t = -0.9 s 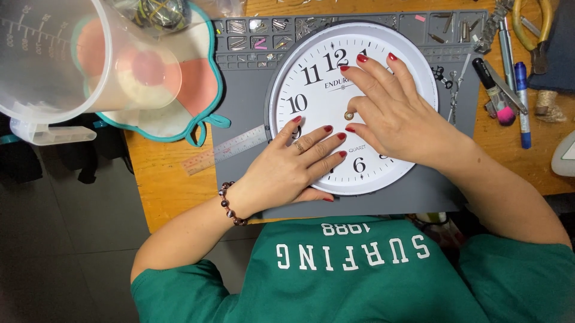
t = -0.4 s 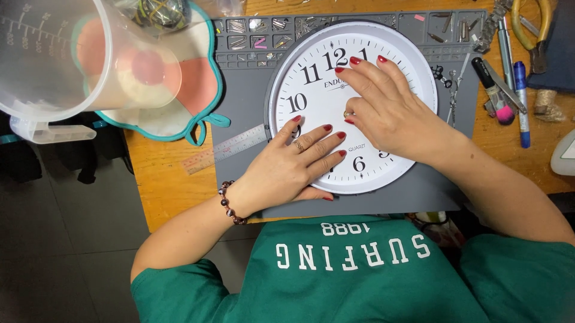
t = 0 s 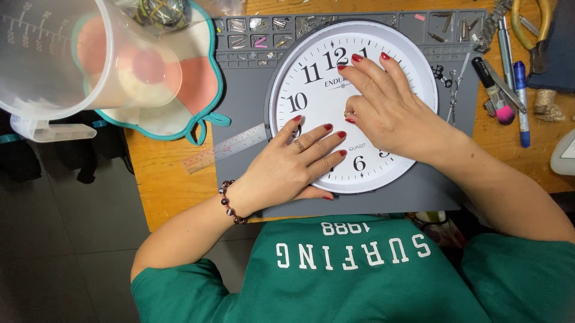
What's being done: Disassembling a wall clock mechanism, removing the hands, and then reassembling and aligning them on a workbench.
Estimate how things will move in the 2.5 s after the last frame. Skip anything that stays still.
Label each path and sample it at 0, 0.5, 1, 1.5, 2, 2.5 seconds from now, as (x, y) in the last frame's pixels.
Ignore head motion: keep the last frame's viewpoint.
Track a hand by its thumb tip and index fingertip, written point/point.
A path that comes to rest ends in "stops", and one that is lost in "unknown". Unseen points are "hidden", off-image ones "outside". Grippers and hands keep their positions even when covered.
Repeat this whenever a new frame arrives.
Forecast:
left hand: (336, 198)/(341, 152) (336, 198)/(341, 152) (328, 191)/(334, 150) (328, 190)/(333, 152) (327, 189)/(333, 153) (348, 120)/(338, 109)
right hand: (352, 106)/(359, 109) (343, 105)/(358, 107) (353, 122)/(358, 107) (349, 104)/(358, 108) (344, 104)/(360, 104) (532, 53)/(548, 48)

